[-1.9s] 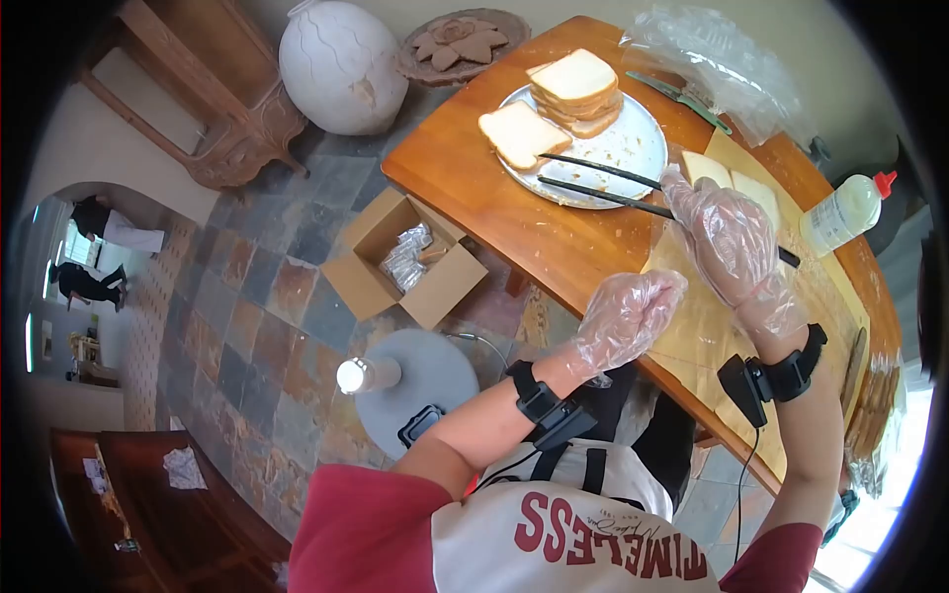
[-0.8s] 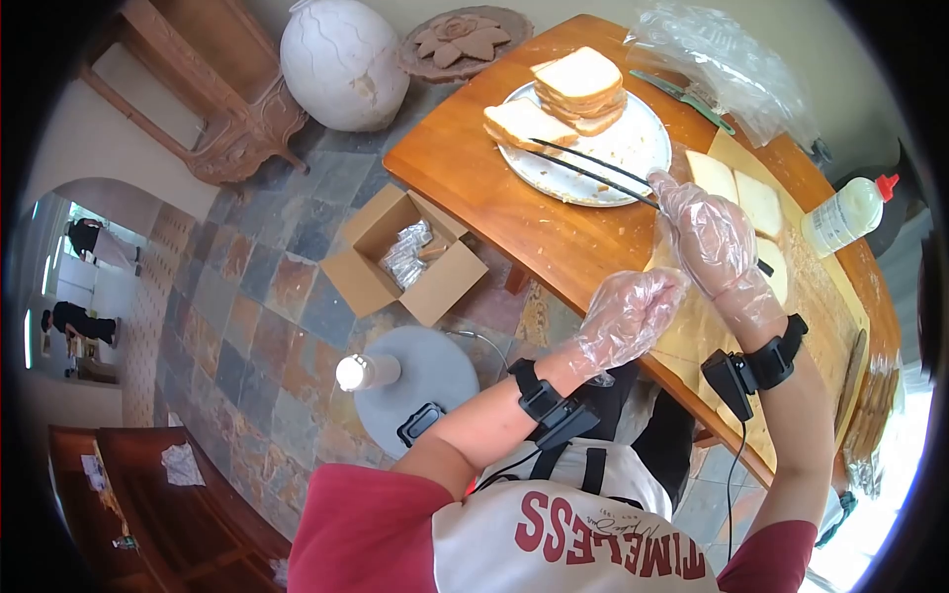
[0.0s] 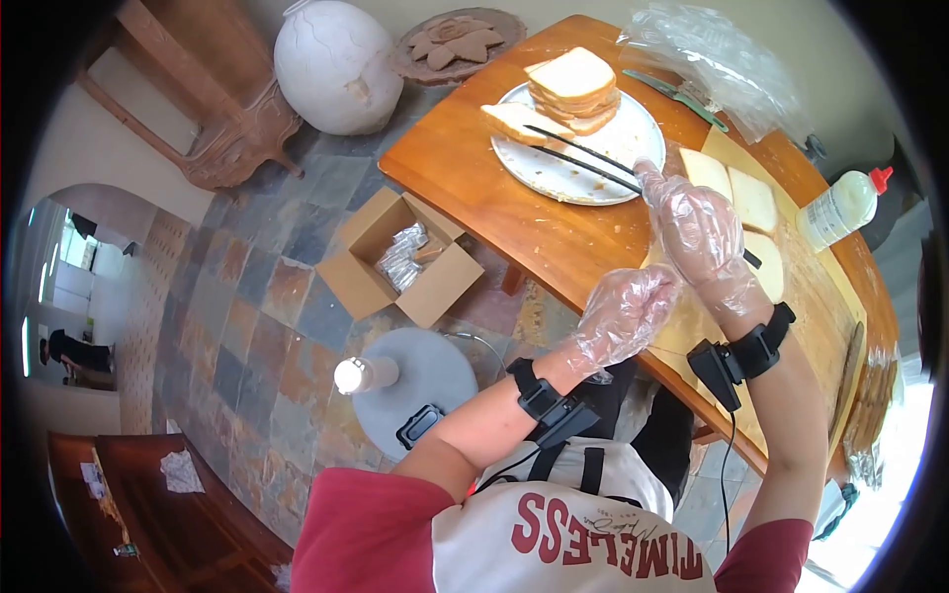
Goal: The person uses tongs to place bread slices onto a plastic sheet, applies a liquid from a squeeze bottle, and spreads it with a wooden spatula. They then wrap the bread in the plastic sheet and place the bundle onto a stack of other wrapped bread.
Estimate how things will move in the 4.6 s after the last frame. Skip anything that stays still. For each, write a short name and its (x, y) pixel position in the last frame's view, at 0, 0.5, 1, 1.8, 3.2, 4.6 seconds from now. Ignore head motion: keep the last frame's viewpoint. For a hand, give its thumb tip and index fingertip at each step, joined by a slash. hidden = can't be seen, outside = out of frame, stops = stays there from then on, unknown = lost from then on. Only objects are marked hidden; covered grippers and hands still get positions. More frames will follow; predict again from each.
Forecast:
black tongs: (629, 178) (797, 360) (817, 441) (825, 459) (835, 473) (822, 456)
white bread slice: (526, 125) (809, 239) (866, 366) (867, 387) stops
white bread slice: hidden (817, 308) (868, 394) (874, 416) (866, 393) (866, 393)
right hand: (666, 202)/(646, 165) (786, 413)/(778, 389) (801, 458)/(800, 457) (809, 489)/(818, 474) (824, 496)/(823, 492) (811, 484)/(819, 467)

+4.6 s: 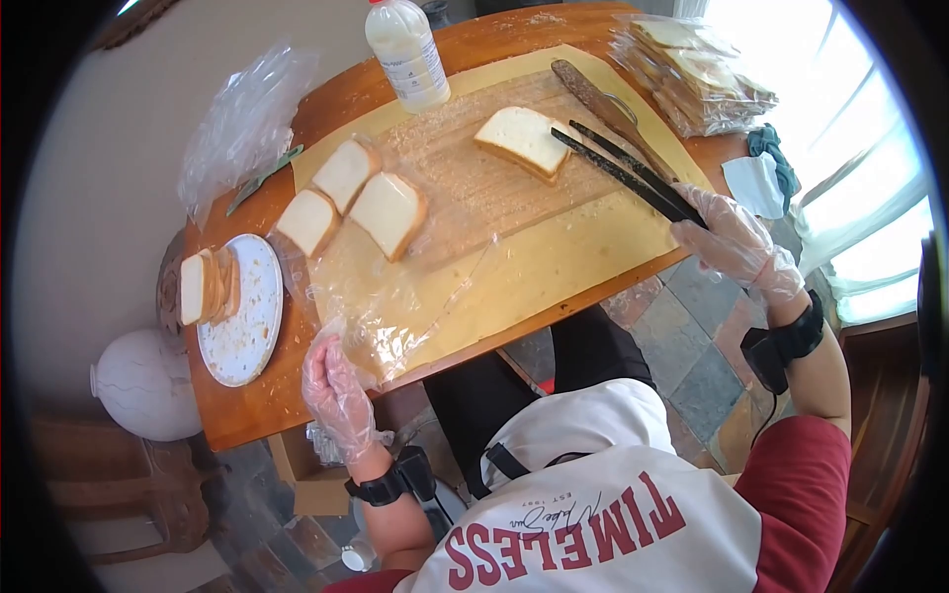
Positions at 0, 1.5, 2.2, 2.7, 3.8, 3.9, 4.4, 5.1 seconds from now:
black tongs: (660, 193) (642, 190) (598, 224) (628, 209) (628, 213) (639, 220) (585, 190) (658, 172)
white bread slice: (523, 139) (507, 148) (473, 182) (503, 160) (482, 167) (486, 151) stops
right hand: (682, 228)/(677, 198) (682, 237)/(671, 192) (653, 259)/(628, 213) (674, 241)/(654, 195) (683, 243)/(656, 190) (695, 246)/(665, 194) (636, 220)/(610, 168) (701, 203)/(683, 159)

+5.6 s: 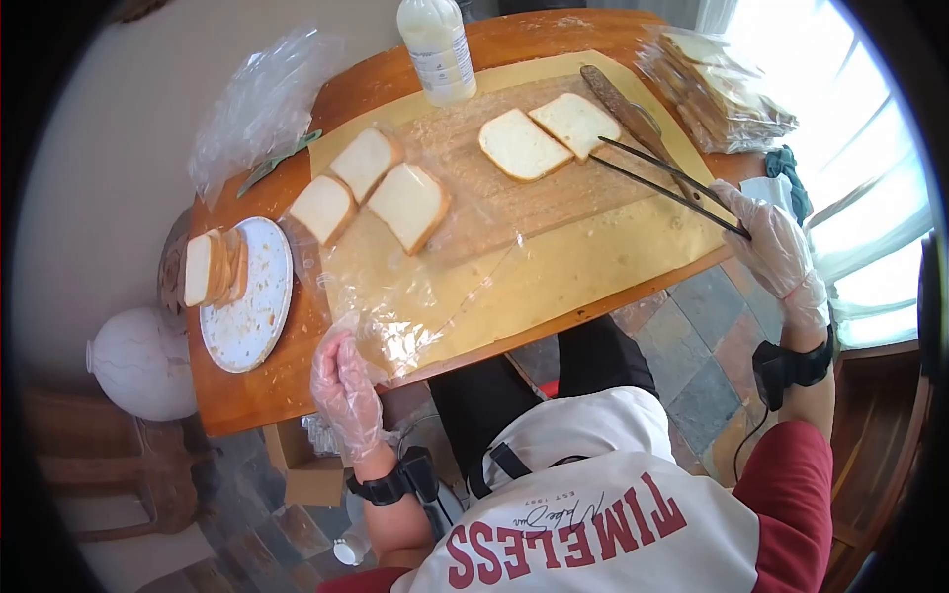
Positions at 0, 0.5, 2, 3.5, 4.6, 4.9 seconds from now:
black tongs: (697, 197) (629, 190) (670, 124) (695, 129) stops
squeeze bottle with red cap: (436, 47) (436, 47) (436, 47) (447, 15) (508, 41) (464, 26)
wooden spatula: (642, 126) (642, 126) (642, 126) (642, 126) (663, 148) (665, 146)
left hand: (346, 346)/(350, 335) (347, 345)/(349, 335) (295, 312)/(304, 298) (446, 54)/(429, 1) (513, 40)/(540, 38) (484, 31)/(509, 28)
right hand: (735, 228)/(721, 185) (683, 222)/(661, 173) (684, 153)/(690, 139) (691, 157)/(681, 142) (704, 185)/(695, 162) (708, 183)/(698, 162)

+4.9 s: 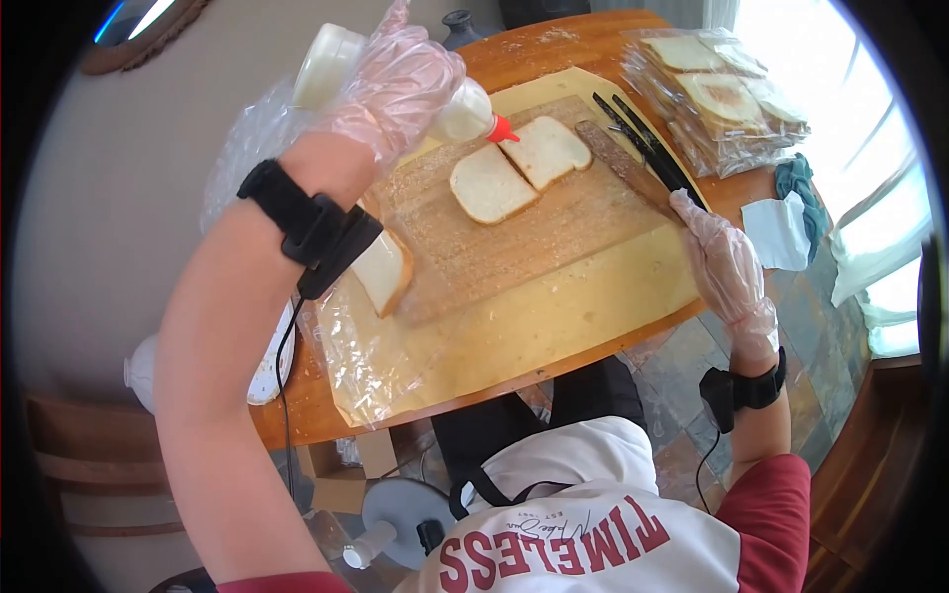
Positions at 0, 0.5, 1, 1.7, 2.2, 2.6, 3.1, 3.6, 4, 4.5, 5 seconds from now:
black tongs: (673, 172) (673, 172) (673, 172) (673, 172) (673, 172) (668, 176) (673, 181) (577, 269) (617, 268) (645, 283) (660, 283)
white bread slice: (492, 184) (492, 184) (492, 184) (492, 184) (492, 184) (492, 184) (492, 184) (492, 184) (510, 162) (547, 162) (542, 165)
squeeze bottle with red cap: (397, 89) (376, 120) (375, 116) (390, 99) stops
wooden spatula: (642, 181) (587, 196) (605, 197) (647, 158) (627, 154) (617, 176) stops
left hand: (413, 94)/(440, 84) (378, 116)/(408, 95) (372, 130)/(388, 93) (407, 105)/(388, 82) (396, 109)/(368, 93) (248, 261)/(246, 229) (322, 406)/(319, 396) (343, 395)/(337, 385) stops
right hand: (689, 225)/(678, 200) (647, 231)/(627, 201) (665, 234)/(646, 205) (694, 212)/(684, 185) (665, 193)/(660, 178) (685, 196)/(691, 179) (682, 210)/(689, 175) (619, 297)/(616, 257) (630, 310)/(632, 292) (647, 314)/(643, 305) (661, 314)/(664, 317)

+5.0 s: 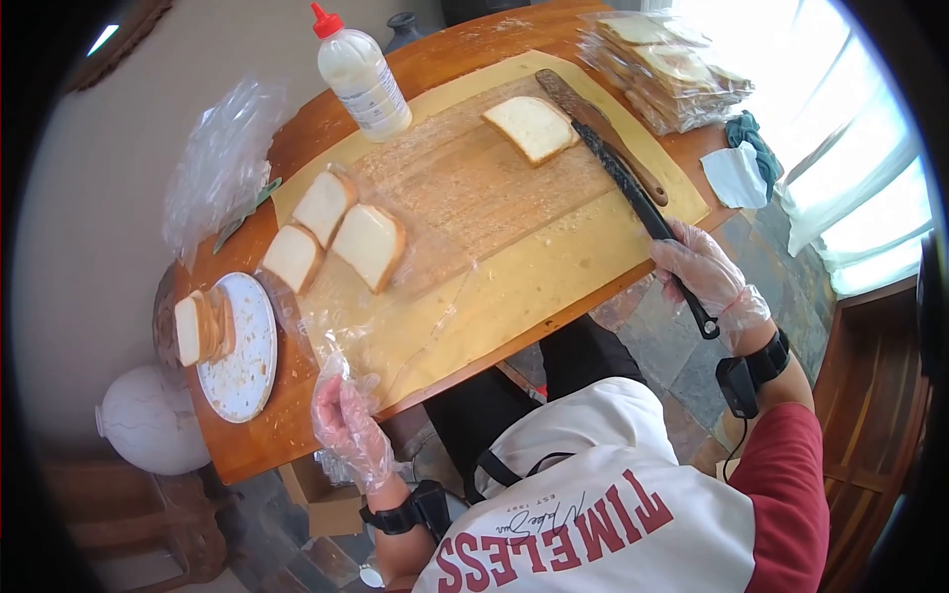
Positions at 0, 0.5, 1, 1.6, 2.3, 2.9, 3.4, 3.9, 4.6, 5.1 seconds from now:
black tongs: (649, 216) (640, 206) (577, 164) (559, 123) (652, 173) (631, 197) (649, 249) (628, 235) (629, 226) (639, 221)
left hand: (346, 387)/(338, 377) (347, 389)/(339, 380) (347, 388)/(341, 379) (349, 387)/(343, 380) (347, 391)/(341, 382) (327, 402)/(322, 395) (344, 313)/(338, 289) (370, 335)/(368, 317) (378, 360)/(375, 343) (380, 358)/(381, 347)
right hand: (653, 248)/(654, 252) (647, 237)/(646, 238) (625, 181)/(619, 163) (594, 122)/(592, 115) (667, 195)/(664, 200) (653, 233)/(650, 235) (665, 253)/(641, 265) (634, 237)/(609, 244) (634, 231)/(617, 244) (639, 235)/(638, 242)

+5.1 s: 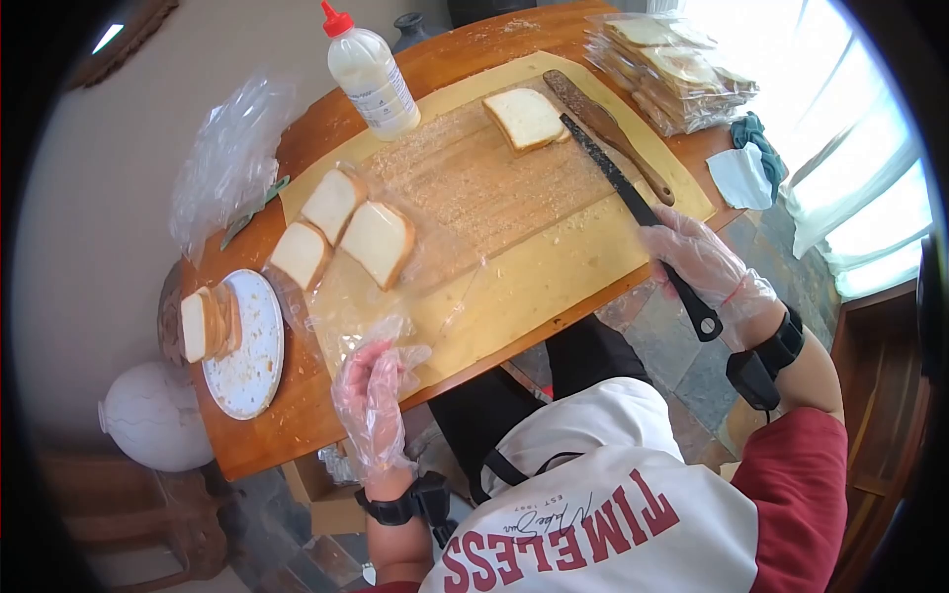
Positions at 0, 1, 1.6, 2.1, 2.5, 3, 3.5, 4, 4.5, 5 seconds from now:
black tongs: (647, 219) (697, 284) (632, 277) (624, 262) (672, 280) (680, 308) (664, 284) (672, 305) (660, 295) (664, 304)
white bread slice: (525, 116) (575, 176) (578, 181) (576, 181) (576, 181) (575, 180) (563, 158) (587, 181) (581, 170) (591, 183)
white bread slice: hidden (566, 198) hidden hidden hidden (562, 194) (553, 179) (573, 196) (564, 189) (576, 201)
right hand: (646, 234)/(645, 242) (708, 319)/(691, 283) (644, 311)/(637, 305) (620, 271)/(634, 289) (689, 313)/(666, 305) (695, 334)/(674, 318) (674, 313)/(654, 287) (686, 335)/(666, 318) (673, 326)/(650, 309) (678, 331)/(653, 318)

